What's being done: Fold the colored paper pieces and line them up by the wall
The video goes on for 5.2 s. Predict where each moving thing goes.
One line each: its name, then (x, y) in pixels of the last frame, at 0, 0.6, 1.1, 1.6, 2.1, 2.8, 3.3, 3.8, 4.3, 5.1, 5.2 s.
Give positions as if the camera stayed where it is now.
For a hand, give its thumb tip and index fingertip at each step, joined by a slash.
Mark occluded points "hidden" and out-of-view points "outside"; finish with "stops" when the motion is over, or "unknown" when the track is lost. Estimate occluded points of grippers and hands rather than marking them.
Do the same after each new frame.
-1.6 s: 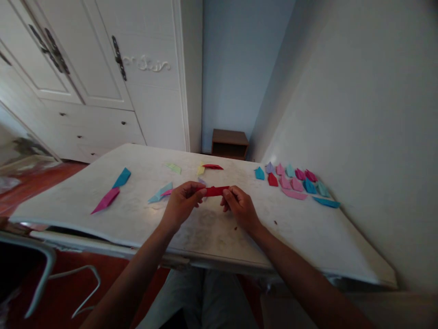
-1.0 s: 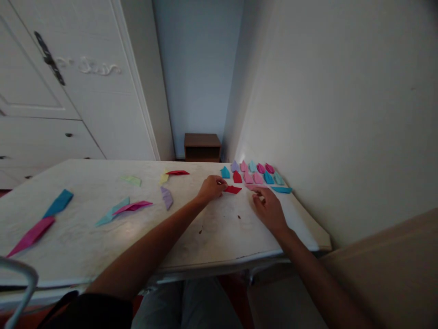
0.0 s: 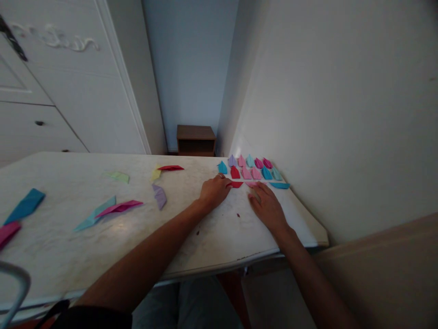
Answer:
lavender paper boat: (159, 196) (159, 196) (159, 196) (157, 199) (160, 201) (155, 212) (153, 214) (214, 206) (279, 197) (275, 196) (275, 196)
left hand: (231, 186)/(231, 184) (231, 188)/(229, 183) (210, 210)/(214, 203) (152, 239)/(159, 240) (141, 233)/(146, 235) (142, 216)/(146, 216) (134, 217)/(140, 213) (131, 220)/(138, 215) (136, 222)/(141, 215) stops
right hand: (251, 194)/(250, 185) (252, 195)/(250, 185) (248, 198)/(244, 190) (164, 211)/(160, 195) (171, 203)/(165, 201) (164, 209)/(166, 199) (163, 212)/(169, 203) (222, 203)/(222, 196) (290, 195)/(288, 189) (275, 200)/(275, 194) (274, 200)/(274, 192)

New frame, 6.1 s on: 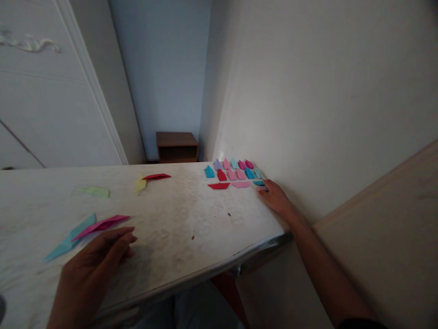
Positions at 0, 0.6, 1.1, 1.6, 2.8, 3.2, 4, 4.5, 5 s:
light blue paper boat: (71, 239) (71, 239) (71, 239) (71, 239) (59, 239) (91, 229) (251, 196) (250, 194) (249, 192)
left hand: (131, 236)/(131, 233) (130, 236)/(130, 233) (131, 236)/(131, 233) (130, 237)/(132, 233) (48, 258)/(41, 258) (67, 243)/(70, 231) (245, 196)/(245, 196) (253, 200)/(246, 191) (247, 195)/(243, 192)
right hand: (259, 189)/(260, 181) (257, 188)/(258, 182) (256, 195)/(259, 189) (241, 202)/(243, 191) (219, 221)/(218, 212) (219, 220)/(217, 212) (257, 219)/(250, 217) stops

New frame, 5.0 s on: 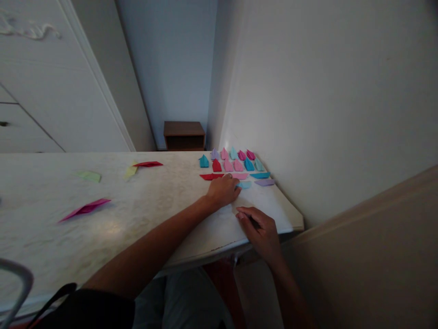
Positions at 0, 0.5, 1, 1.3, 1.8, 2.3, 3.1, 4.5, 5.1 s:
red paper boat: (148, 164) (148, 164) (148, 164) (148, 167) (151, 170) (125, 206) (126, 209) (214, 188) (212, 187)
left hand: (239, 188)/(237, 184) (229, 194)/(227, 191) (121, 227)/(118, 235) (106, 225)/(106, 235) (106, 228)/(109, 235) (100, 220)/(106, 205) (98, 219)/(104, 229) (109, 224)/(115, 224) (109, 224)/(114, 224)
right hand: (240, 215)/(234, 211) (241, 216)/(237, 211) (185, 193)/(187, 188) (152, 174)/(146, 164) (151, 174)/(147, 170) (118, 209)/(121, 208) (130, 208)/(137, 205) (204, 210)/(206, 193) (201, 206)/(204, 189)

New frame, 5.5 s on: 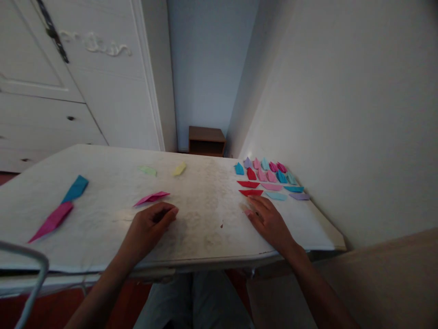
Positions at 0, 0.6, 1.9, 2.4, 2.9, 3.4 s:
magenta paper boat: (151, 198) (153, 200) (296, 206) (307, 204) (313, 206) (316, 204)
left hand: (179, 210)/(176, 216) (149, 204)/(152, 199) (283, 205)/(285, 206) (299, 203)/(296, 202) (303, 207)/(301, 204) (306, 206)/(297, 203)
right hand: (248, 211)/(244, 199) (235, 223)/(236, 228) (278, 237)/(274, 244) (278, 239)/(274, 244) (277, 238)/(275, 245) (277, 237)/(272, 242)

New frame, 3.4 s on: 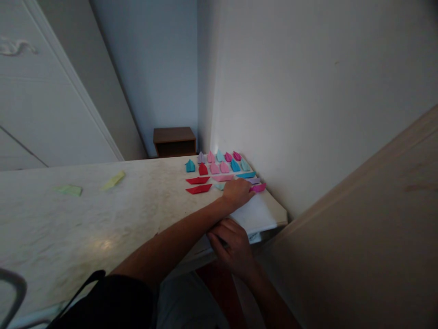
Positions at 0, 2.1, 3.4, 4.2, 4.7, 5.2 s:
yellow paper boat: (114, 181) (117, 188) (87, 227) (79, 237) (89, 230) (201, 201)
left hand: (254, 192)/(248, 190) (73, 243)/(81, 255) (57, 241)/(60, 227) (66, 238)/(74, 232) (56, 238)/(67, 233) (116, 232)/(126, 228)
right hand: (210, 234)/(208, 241) (124, 186)/(120, 189) (98, 224)/(101, 225) (81, 233)/(97, 234) (97, 228)/(113, 228) (205, 201)/(210, 198)

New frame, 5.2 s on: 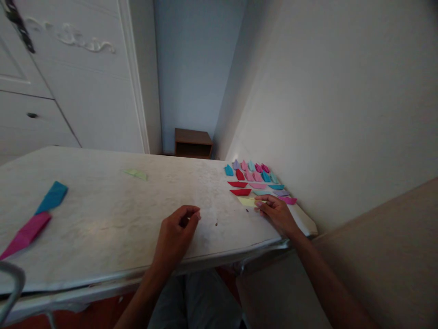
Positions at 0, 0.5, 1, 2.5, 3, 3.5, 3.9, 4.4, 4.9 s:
yellow paper boat: (248, 201) (266, 201) (261, 200) (264, 199) (262, 200) (264, 200) (263, 199) (264, 199) (267, 202)
left hand: (199, 213)/(199, 212) (227, 220)/(229, 221) (227, 223)/(228, 223) (227, 223)/(228, 223) (226, 223)/(228, 224) (226, 224)/(228, 224) (225, 224)/(228, 225) (226, 224)/(229, 225) (205, 220)/(208, 222)
right hand: (257, 201)/(254, 200) (278, 199)/(275, 195) (264, 211)/(261, 202) (277, 209)/(279, 198) (262, 212)/(259, 201) (263, 213)/(261, 202) (261, 210)/(260, 200) (262, 211)/(260, 199) (226, 216)/(222, 205)

